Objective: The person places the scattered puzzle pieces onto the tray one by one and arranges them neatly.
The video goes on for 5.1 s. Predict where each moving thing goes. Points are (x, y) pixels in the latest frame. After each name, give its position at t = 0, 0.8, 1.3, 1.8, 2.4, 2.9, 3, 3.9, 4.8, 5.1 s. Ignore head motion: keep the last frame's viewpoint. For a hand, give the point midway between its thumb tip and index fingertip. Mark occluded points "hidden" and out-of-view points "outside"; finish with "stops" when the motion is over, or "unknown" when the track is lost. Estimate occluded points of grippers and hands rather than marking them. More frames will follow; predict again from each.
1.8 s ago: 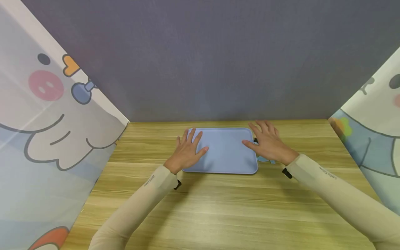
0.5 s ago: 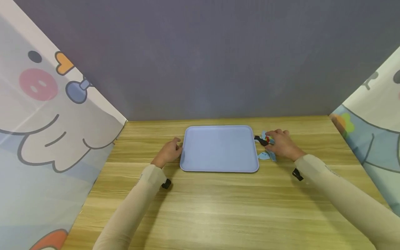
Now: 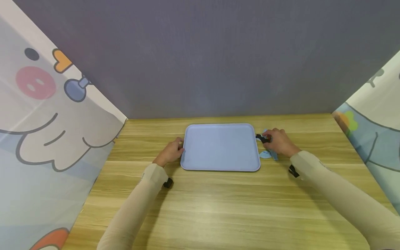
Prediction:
blue puzzle piece with red spot and black back: (262, 139) (263, 133) (248, 131) (238, 130) (217, 134) (217, 139) hidden hidden hidden (203, 141)
right hand: (266, 141) (266, 137) (250, 130) (238, 130) (217, 138) (216, 144) (217, 146) (216, 149) (209, 143) (202, 141)

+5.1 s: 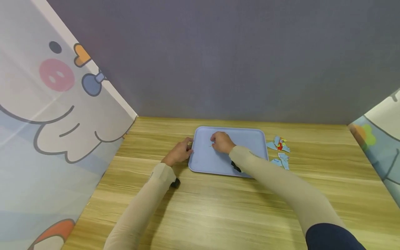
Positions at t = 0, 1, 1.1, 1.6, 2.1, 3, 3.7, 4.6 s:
right hand: (212, 144) (208, 139) (212, 138) (234, 139) (257, 135) (278, 142) (277, 144) (275, 140)

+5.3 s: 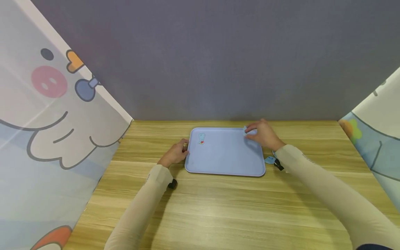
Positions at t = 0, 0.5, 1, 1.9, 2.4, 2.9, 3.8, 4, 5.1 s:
narrow light blue puzzle piece: (245, 129) (234, 131) (223, 134) (210, 138) stops
right hand: (247, 135) (235, 137) (224, 139) (209, 143) (209, 143) (220, 136) (253, 136) (260, 136) (280, 147)

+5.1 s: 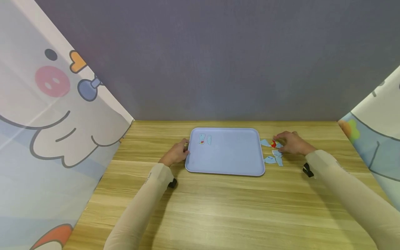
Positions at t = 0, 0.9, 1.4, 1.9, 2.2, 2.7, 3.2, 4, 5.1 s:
yellow and blue puzzle piece: (278, 143) (270, 138) (253, 138) (236, 140) (227, 140) (219, 141) stops
right hand: (279, 146) (272, 140) (254, 141) (237, 144) (228, 144) (219, 145) (219, 145) (231, 140) (267, 140)

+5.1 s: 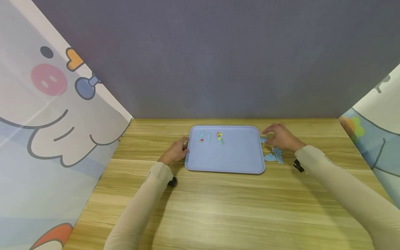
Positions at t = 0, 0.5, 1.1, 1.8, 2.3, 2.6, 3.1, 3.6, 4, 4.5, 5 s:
triangular light blue puzzle piece: (264, 140) (264, 140) (264, 139) (264, 137) (256, 138) (243, 139) (233, 138) stops
right hand: (267, 139) (267, 140) (266, 140) (267, 138) (257, 138) (244, 139) (233, 137) (230, 137) (235, 134) (253, 128) (273, 133)

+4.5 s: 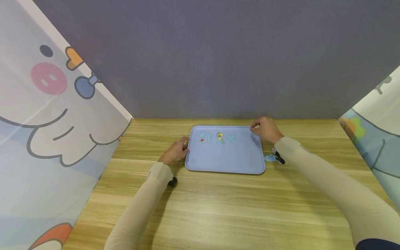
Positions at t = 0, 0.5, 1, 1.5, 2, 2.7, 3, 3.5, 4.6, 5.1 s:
red patterned puzzle piece: (275, 141) (275, 141) (276, 140) (276, 140) (275, 139) (259, 134) (250, 136) (245, 135) stops
right hand: (253, 128) (273, 134) (277, 141) (276, 142) (275, 141) (259, 136) (250, 137) (245, 137) (276, 149) (280, 154)

